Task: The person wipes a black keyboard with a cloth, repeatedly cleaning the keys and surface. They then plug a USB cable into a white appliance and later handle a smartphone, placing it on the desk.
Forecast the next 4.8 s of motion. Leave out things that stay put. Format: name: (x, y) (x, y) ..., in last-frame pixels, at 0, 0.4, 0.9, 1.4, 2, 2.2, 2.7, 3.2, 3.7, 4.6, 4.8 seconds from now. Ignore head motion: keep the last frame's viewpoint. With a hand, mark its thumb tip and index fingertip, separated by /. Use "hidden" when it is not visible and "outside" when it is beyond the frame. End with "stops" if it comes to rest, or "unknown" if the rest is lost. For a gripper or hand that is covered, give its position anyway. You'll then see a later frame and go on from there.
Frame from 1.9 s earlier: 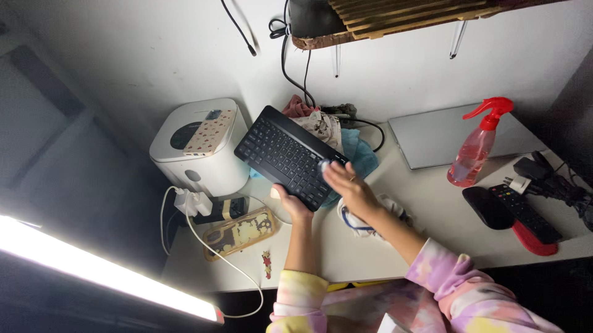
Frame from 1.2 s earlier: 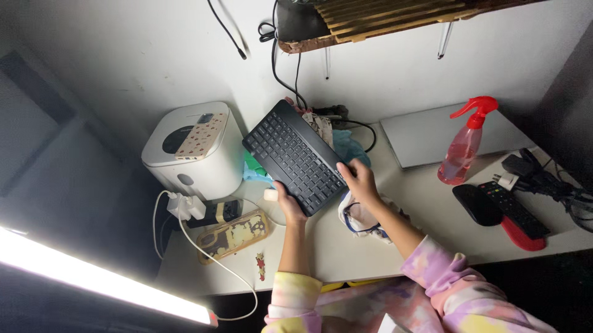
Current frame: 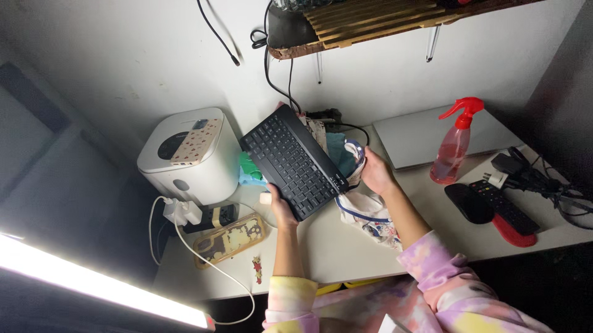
black keyboard: (295, 162) (293, 163) (295, 163) (297, 165) (289, 164) (295, 164) (318, 172) (307, 169) (316, 171) (321, 177) (326, 182)
white patterned cloth with blue trim: (366, 205) (365, 205) (366, 205) (371, 212) (362, 216) (360, 217) (370, 221) (363, 219) (372, 220) (378, 217) (381, 217)
left hand: (269, 185)/(283, 175) (268, 185)/(283, 174) (269, 186)/(284, 175) (270, 186)/(285, 175) (267, 189)/(281, 178) (270, 187)/(284, 177) (284, 185)/(295, 179) (280, 184)/(291, 177) (285, 183)/(297, 177) (291, 183)/(305, 182) (294, 184)/(307, 183)
right hand: (368, 149)/(353, 150) (365, 154)/(367, 150) (366, 157)/(364, 159) (376, 173)/(383, 181) (332, 177)/(332, 180) (336, 175)/(334, 182) (349, 160)/(344, 171) (334, 175)/(335, 180) (342, 165)/(338, 167) (351, 160)/(343, 165) (357, 155)/(352, 160)

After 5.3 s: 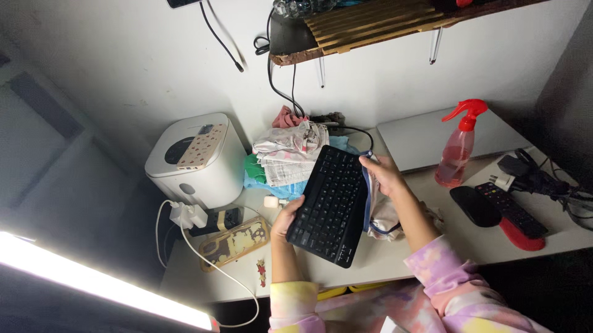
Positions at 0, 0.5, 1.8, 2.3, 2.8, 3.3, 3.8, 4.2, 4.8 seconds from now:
black keyboard: (331, 205) (317, 167) (307, 167) (302, 168) (303, 172) (299, 172) (319, 181) (329, 185) (315, 167)
white patterned cloth with blue trim: (389, 213) (380, 211) (386, 212) (382, 213) (383, 214) (377, 213) (383, 215) stops
left hand: (302, 195)/(315, 198) (331, 201)/(325, 187) (326, 200)/(319, 184) (313, 200)/(311, 186) (306, 205)/(302, 188) (299, 205)/(294, 189) (306, 215)/(307, 196) (311, 217)/(310, 199) (289, 196)/(297, 183)
right hand: (361, 158)/(361, 161) (373, 163)/(361, 160) (363, 160)/(355, 157) (348, 170)/(344, 166) (345, 167)/(343, 175) (343, 176)/(340, 179) (347, 168)/(343, 174) (354, 163)/(350, 166) (345, 170)/(342, 174)

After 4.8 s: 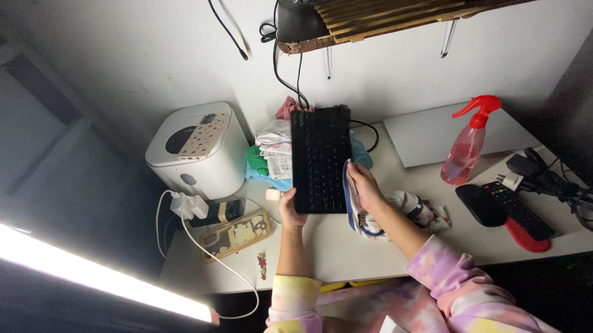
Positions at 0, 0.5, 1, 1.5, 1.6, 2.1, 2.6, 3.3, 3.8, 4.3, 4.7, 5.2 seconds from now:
black keyboard: (321, 161) (323, 154) (328, 167) (346, 176) (343, 178) (347, 179) (341, 174) (323, 167) (311, 160) (321, 165) (332, 169) (330, 172)
white patterned cloth with blue trim: (391, 210) (390, 211) (384, 196) (405, 207) (405, 207) (406, 207) (402, 208) (401, 208) (401, 206) (400, 203) (394, 202) (403, 206)
left hand: (293, 190)/(302, 176) (320, 186)/(320, 175) (311, 198)/(311, 197) (321, 207)/(319, 208) (320, 206)/(318, 208) (319, 209)/(317, 210) (296, 188)/(317, 181) (281, 191)/(300, 177) (266, 193)/(286, 173) (272, 189)/(294, 172) (280, 187)/(302, 175) (285, 187)/(309, 175)
right hand: (350, 164)/(347, 168) (355, 164)/(349, 167) (392, 152)/(396, 147) (349, 171)/(349, 143) (342, 181)/(333, 158) (353, 161)/(356, 152) (321, 203)/(315, 188) (321, 197)/(317, 179) (319, 201)/(313, 190) (369, 156)/(372, 141) (392, 142)/(384, 144) (379, 155)/(383, 141)

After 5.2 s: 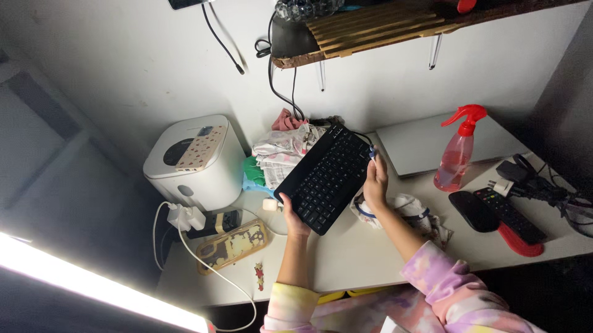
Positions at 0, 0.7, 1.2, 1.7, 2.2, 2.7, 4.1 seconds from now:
white patterned cloth with blue trim: (397, 212) (385, 207) (382, 207) (383, 206) (381, 207) (382, 207) (399, 209)
left hand: (280, 194)/(304, 182) (276, 193)/(294, 182) (266, 194)/(283, 183) (285, 199)/(294, 185) (279, 197)/(291, 186) (278, 197)/(289, 183) (288, 201)/(298, 190)
right hand: (371, 162)/(375, 148) (382, 155)/(376, 149) (372, 155)/(364, 168) (383, 149)/(371, 154) (368, 157)/(366, 160) (371, 156)/(362, 163) (376, 155)/(372, 160)

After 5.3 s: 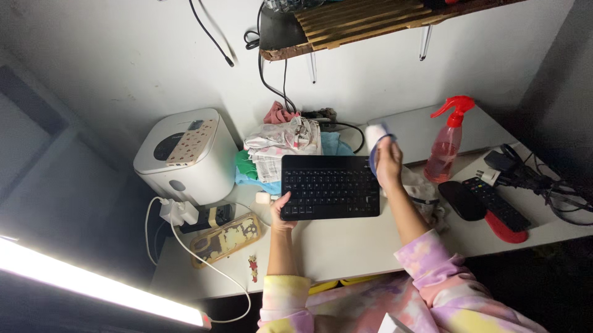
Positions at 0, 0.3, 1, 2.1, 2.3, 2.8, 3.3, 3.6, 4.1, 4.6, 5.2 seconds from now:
black keyboard: (330, 188) (330, 188) (331, 189) (315, 175) (307, 171) (289, 163) (287, 161) stops
white patterned cloth with blue trim: (410, 183) (404, 184) (406, 187) (393, 175) (384, 179) (379, 184) (398, 199) (395, 210) (365, 226) (362, 200) (353, 209)
left hand: (287, 193)/(295, 187) (286, 195)/(295, 188) (288, 197)/(298, 188) (271, 201)/(280, 182) (267, 202)/(272, 180) (259, 203)/(262, 185) (258, 203)/(259, 184) (259, 204)/(261, 185) (261, 202)/(262, 184) (266, 205)/(265, 183) (270, 207)/(276, 180)
right hand: (388, 141)/(378, 143) (342, 166)/(338, 158) (345, 166)/(344, 159) (387, 136)/(383, 138) (377, 145)/(369, 141) (370, 143)/(371, 141) (347, 184)/(358, 166) (337, 200)/(342, 184) (330, 249)/(314, 252) (351, 169)/(352, 163) (298, 210)/(286, 203)

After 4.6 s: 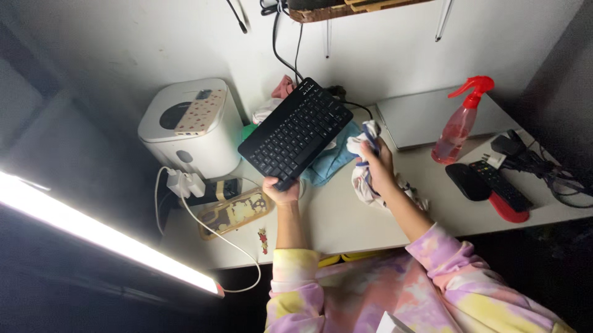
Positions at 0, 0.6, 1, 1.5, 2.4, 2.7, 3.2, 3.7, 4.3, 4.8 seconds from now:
black keyboard: (296, 133) (297, 133) (299, 133) (304, 131) (319, 136) (318, 134) (318, 135) stops
white patterned cloth with blue trim: (372, 178) (363, 186) (365, 187) (370, 185) stops
left hand: (275, 179)/(274, 157) (278, 181)/(285, 154) (280, 181)/(285, 155) (287, 180)/(289, 156) (291, 184)/(297, 156) (289, 184)/(299, 159) (291, 184)/(296, 155) (293, 178)/(301, 161) (277, 167)/(296, 152) (277, 167)/(294, 151)
right hand: (363, 146)/(365, 140) (308, 185)/(297, 177) (308, 187)/(300, 170) (319, 175)/(314, 154) (323, 177)/(319, 160) (314, 192)/(302, 178) (326, 172)/(320, 157) (308, 190)/(299, 172) (321, 172)/(315, 157) (323, 172)/(319, 153)

